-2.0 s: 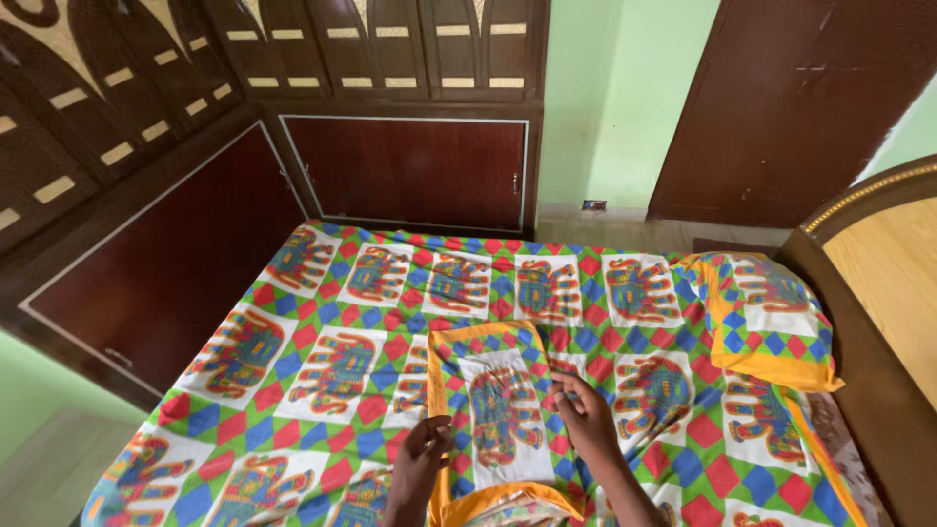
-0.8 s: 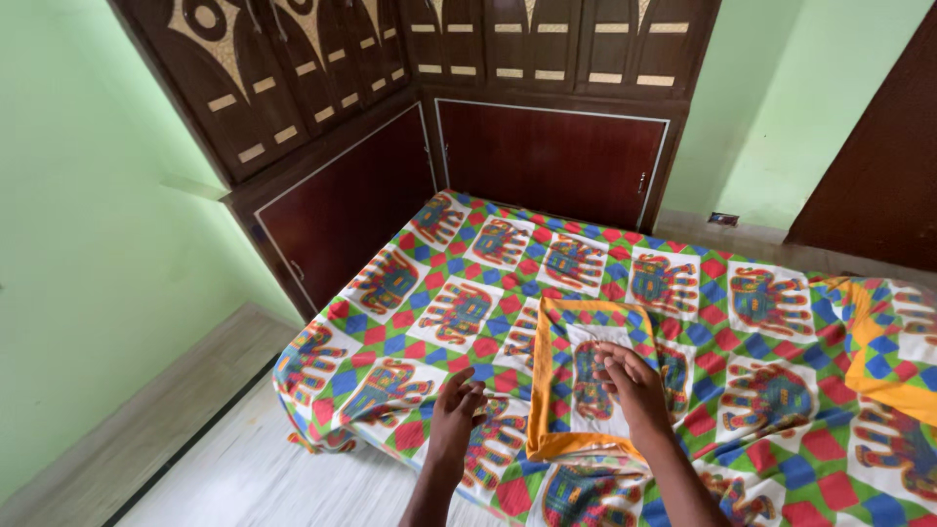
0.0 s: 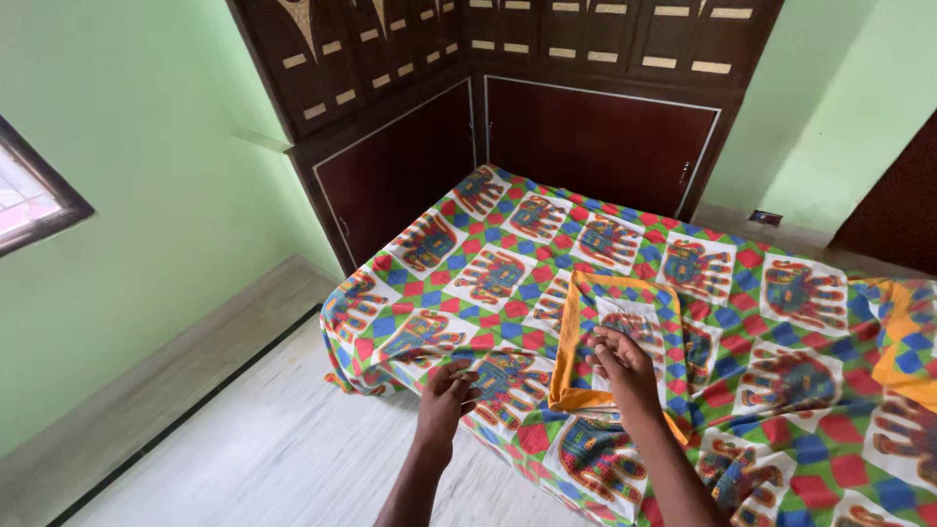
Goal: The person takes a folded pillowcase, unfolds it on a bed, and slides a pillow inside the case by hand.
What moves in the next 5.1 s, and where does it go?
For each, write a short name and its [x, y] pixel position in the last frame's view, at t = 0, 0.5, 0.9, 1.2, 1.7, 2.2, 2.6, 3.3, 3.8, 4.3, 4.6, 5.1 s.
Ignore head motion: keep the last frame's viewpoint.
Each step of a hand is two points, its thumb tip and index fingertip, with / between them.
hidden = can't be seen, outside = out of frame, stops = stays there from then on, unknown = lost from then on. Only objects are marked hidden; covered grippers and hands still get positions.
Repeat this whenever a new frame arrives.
left hand: [465, 376]/[470, 364] [420, 409]/[426, 393] [395, 466]/[397, 441] outside/[384, 511] outside outside outside outside outside outside outside outside
right hand: [600, 346]/[594, 331] [569, 366]/[562, 348] [559, 395]/[550, 375] [542, 431]/[530, 410] [485, 494]/[469, 474] outside outside outside outside outside outside outside

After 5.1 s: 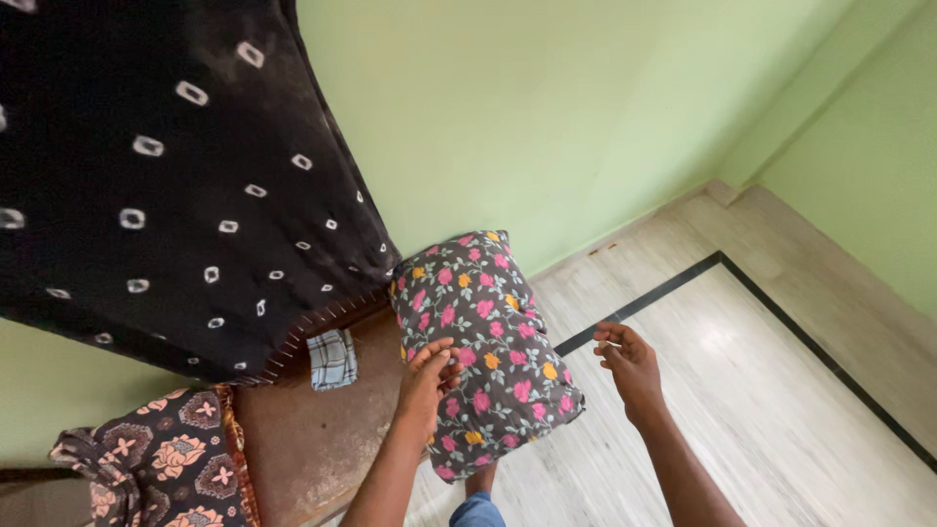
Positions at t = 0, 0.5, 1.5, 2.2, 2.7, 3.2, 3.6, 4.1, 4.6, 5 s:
dark gray floral pillow: [483, 348] [483, 348] [483, 348] [483, 348] [483, 348] [483, 348] [483, 348] [483, 348] [481, 317] [479, 306]
left hand: [444, 353]/[451, 343] [439, 344]/[445, 336] [482, 310]/[467, 284] [487, 293]/[468, 271] [478, 294]/[464, 271] [469, 289]/[461, 269] [456, 296]/[446, 274] [442, 302]/[412, 279] [441, 315]/[413, 308] [441, 303]/[415, 305]
right hand: [605, 348]/[599, 328] [551, 331]/[546, 314] [574, 300]/[570, 284] [525, 365]/[519, 354] [539, 341]/[535, 333] [588, 275]/[586, 268] [524, 279]/[519, 267] [531, 289]/[533, 279] [513, 303]/[545, 297] [512, 288]/[518, 297]

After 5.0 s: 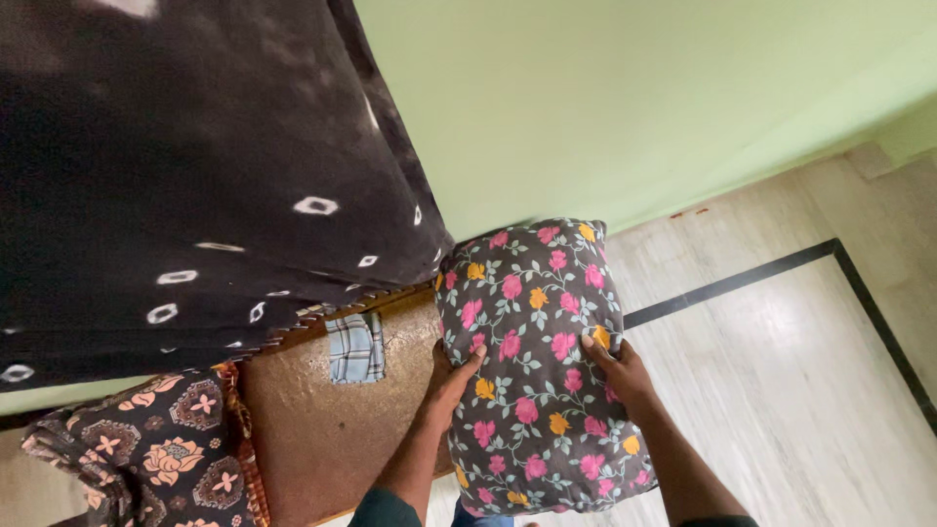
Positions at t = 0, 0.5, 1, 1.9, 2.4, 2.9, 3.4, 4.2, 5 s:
dark gray floral pillow: [539, 365] [548, 390] [596, 481] outside hidden hidden hidden hidden hidden
left hand: [485, 349]/[449, 335] [487, 355]/[463, 331] [504, 359]/[482, 326] [569, 429]/[550, 377] [591, 497]/[573, 428] outside/[558, 483] outside outside outside
right hand: [588, 339]/[590, 343] [602, 372]/[602, 373] [633, 383]/[627, 383] [728, 474]/[713, 457] outside/[740, 515] outside outside outside outside

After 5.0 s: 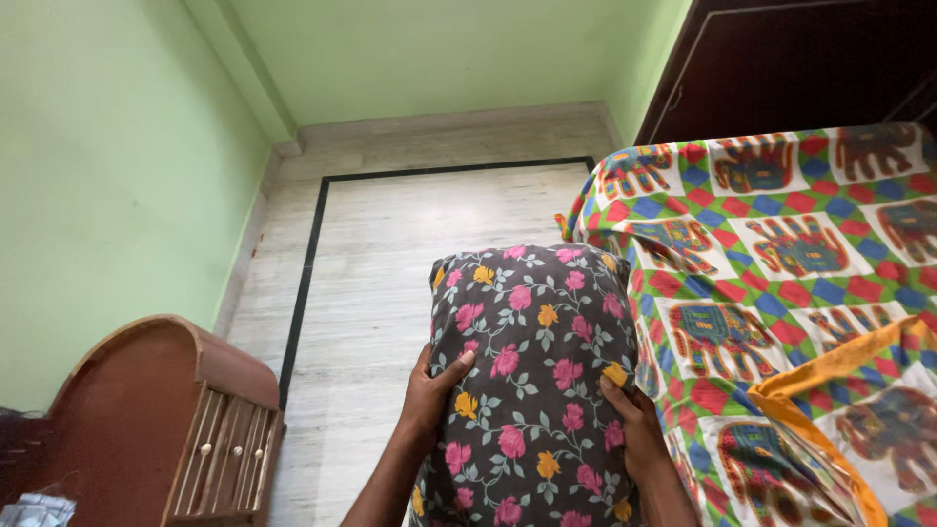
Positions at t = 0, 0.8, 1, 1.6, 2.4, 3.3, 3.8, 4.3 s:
dark gray floral pillow: [530, 392] [578, 382] [578, 383] [596, 416] [692, 523] outside [704, 521] [712, 519]
left hand: [468, 356]/[459, 338] [533, 318]/[523, 305] [541, 310]/[535, 297] [579, 327]/[576, 318] [711, 433]/[679, 414] [743, 448]/[723, 437] [730, 445]/[702, 435] [732, 441]/[706, 436]
right hand: [608, 382]/[600, 375] [661, 406]/[654, 405] [668, 424]/[658, 424] [679, 501]/[676, 486] outside outside outside outside

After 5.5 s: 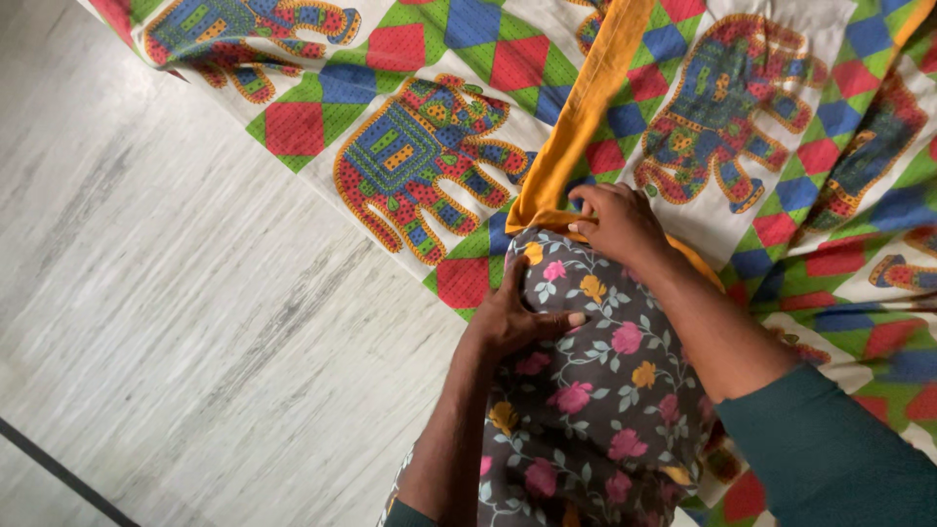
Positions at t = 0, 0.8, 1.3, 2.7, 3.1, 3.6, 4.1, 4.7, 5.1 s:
dark gray floral pillow: [586, 388] [593, 386] [590, 378] [578, 375] [570, 376] [565, 372] [556, 376] [564, 384] [557, 380]
left hand: [581, 325]/[521, 256] [589, 321]/[556, 247] [582, 292]/[559, 231] [536, 234]/[534, 208] [537, 226]/[543, 210] [509, 267]/[521, 256] [485, 273]/[490, 258] [672, 295]/[683, 267] [743, 302]/[743, 286]
right hand: [576, 226]/[574, 201] [593, 239]/[589, 226] [604, 253]/[595, 236] [546, 241]/[537, 218] [548, 240]/[539, 219] [551, 250]/[545, 224] [615, 300]/[618, 262] [719, 360]/[732, 344] [709, 368]/[707, 353]

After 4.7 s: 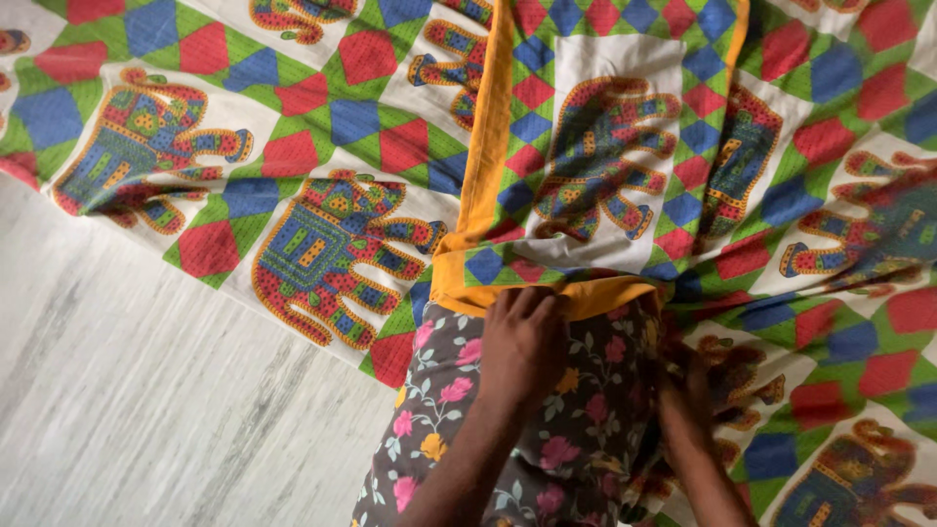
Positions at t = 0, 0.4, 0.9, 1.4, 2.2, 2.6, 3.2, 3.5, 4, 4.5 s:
elephant-print pillowcase with orange border: [600, 154] [600, 154] [600, 154] [600, 154] [600, 154] [600, 154] [600, 154] [600, 154] [573, 171] [573, 170]
dark gray floral pillow: [515, 425] [505, 423] [511, 419] [496, 423] [504, 432] [504, 432] [495, 428] [493, 435] [465, 432] [465, 432]
left hand: [563, 326]/[564, 299] [643, 310]/[642, 294] [662, 332]/[665, 326] [647, 412]/[656, 402] [474, 337]/[488, 312] [430, 297]/[413, 283] [473, 378]/[464, 318] [487, 382]/[478, 320] [465, 323]/[469, 300] [452, 308]/[405, 299]
right hand: [657, 362]/[669, 342] [643, 374]/[649, 357] [616, 397]/[637, 361] [606, 413]/[619, 387] [593, 361]/[588, 349] [482, 312]/[479, 289] [442, 299]/[441, 292] [453, 308]/[440, 302] [434, 335]/[437, 326] [532, 349]/[527, 328]

